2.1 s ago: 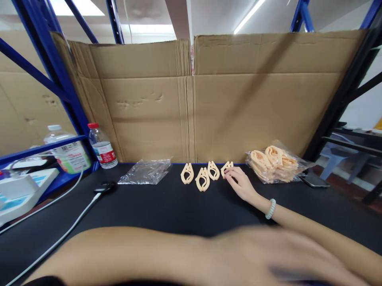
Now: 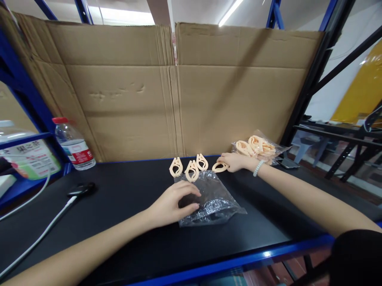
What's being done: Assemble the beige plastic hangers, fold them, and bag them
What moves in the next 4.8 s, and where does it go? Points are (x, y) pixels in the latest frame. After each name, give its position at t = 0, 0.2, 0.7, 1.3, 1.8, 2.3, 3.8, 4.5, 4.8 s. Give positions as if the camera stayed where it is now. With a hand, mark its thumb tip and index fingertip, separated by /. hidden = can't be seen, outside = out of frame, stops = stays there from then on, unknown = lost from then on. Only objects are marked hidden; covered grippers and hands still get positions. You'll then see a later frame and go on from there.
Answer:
clear plastic bag: (209, 199) (209, 209) (209, 213) (208, 211) (205, 203) (203, 204) (208, 207) (205, 207) (204, 207)
folded beige plastic hanger: (220, 167) (226, 174) (241, 183) (227, 225) (213, 224) (218, 193) (217, 190) (210, 183) (211, 184)
left hand: (197, 205)/(201, 198) (204, 225)/(208, 204) (200, 225)/(209, 215) (200, 216)/(200, 222) (200, 210)/(200, 216) (201, 213)/(201, 218) (202, 226)/(216, 218) stops
right hand: (228, 168)/(218, 166) (236, 178)/(228, 175) (255, 187)/(247, 183) (256, 239)/(240, 232) (243, 259)/(223, 243) (224, 206)/(221, 205) (226, 203)/(214, 183) (219, 189)/(212, 174) (220, 194)/(213, 176)

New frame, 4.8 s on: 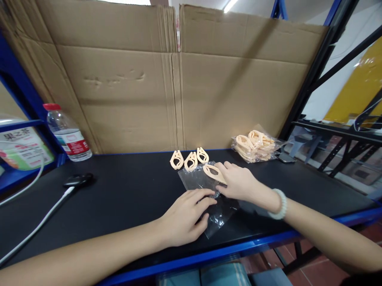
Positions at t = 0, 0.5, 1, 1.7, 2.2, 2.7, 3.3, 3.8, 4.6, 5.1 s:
clear plastic bag: (209, 195) (213, 195) (217, 197) (217, 196) (214, 190) (217, 195) (218, 196) (217, 196) (214, 194) (217, 196)
folded beige plastic hanger: (215, 174) (222, 181) stops
folded beige plastic hanger: (202, 156) (202, 156) (220, 160) (230, 209) (197, 180) stops
folded beige plastic hanger: (191, 161) (191, 161) (191, 161) (191, 161) (191, 161) (193, 161) (205, 159) (242, 186) (222, 176) (220, 180)
left hand: (205, 214)/(218, 204) (198, 211)/(210, 210) (201, 209)/(210, 210) (203, 203)/(214, 200) (200, 204)/(215, 198) (200, 206)/(213, 204) (200, 205)/(211, 211) (203, 203)/(216, 203) (202, 203)/(216, 201) (201, 206)/(213, 209)
right hand: (222, 185)/(215, 167) (208, 154)/(196, 151) (229, 162)/(225, 160) (255, 219)/(244, 218) (214, 210)/(203, 202) (207, 160)/(193, 159) (212, 159)/(207, 157) (265, 185)/(253, 177) (231, 188)/(232, 190) (191, 156)/(181, 156)

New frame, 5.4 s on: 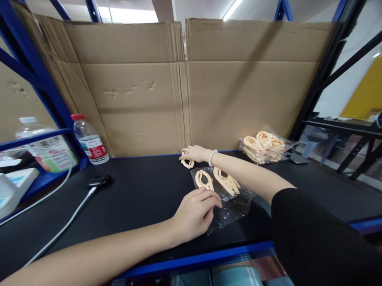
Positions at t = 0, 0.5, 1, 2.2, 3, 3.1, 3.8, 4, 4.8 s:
clear plastic bag: (222, 197) (226, 195) (226, 195) (223, 187) (223, 184) (222, 184) (217, 182) (219, 182) (228, 162)
folded beige plastic hanger: (225, 183) (225, 183) (225, 183) (225, 183) (233, 182) (231, 182) (225, 177) (227, 177) hidden
folded beige plastic hanger: (227, 181) (227, 181) (227, 181) (227, 181) (230, 179) (229, 179) (223, 174) (225, 175) (236, 162)
folded beige plastic hanger: (187, 162) (209, 160) (212, 154) (211, 177) (213, 180) (212, 180) (207, 178) (211, 185) (220, 160)
left hand: (211, 205)/(222, 209) (211, 205)/(222, 209) (211, 205)/(223, 208) (212, 200)/(224, 195) (206, 196)/(208, 198) (204, 195)/(207, 194) (210, 203)/(219, 194) (212, 205)/(230, 185) (247, 169)/(239, 158)
right hand: (190, 158)/(182, 159) (214, 158)/(208, 154) (216, 153)/(214, 156) (228, 203)/(216, 200) (247, 184)/(248, 188) (244, 183)/(246, 186) (239, 182)/(234, 172) (237, 180)/(232, 170) (270, 132)/(268, 132)

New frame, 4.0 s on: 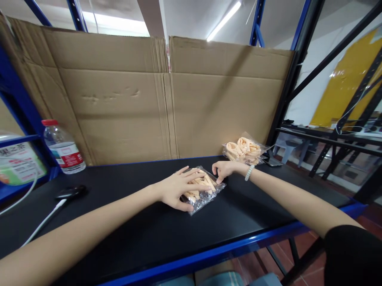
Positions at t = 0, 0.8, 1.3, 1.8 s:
clear plastic bag: (201, 188) (211, 168) (213, 165) (214, 165)
folded beige plastic hanger: (207, 181) (219, 167) (216, 164) (218, 163)
folded beige plastic hanger: (191, 191) (202, 166) (206, 168) (211, 168)
left hand: (193, 212)/(210, 190) (228, 174)/(222, 164) (215, 160)/(217, 157) (213, 169)/(216, 163)
right hand: (219, 185)/(215, 176) (246, 140)/(244, 140) (251, 139)/(247, 139) (230, 152)/(229, 153)

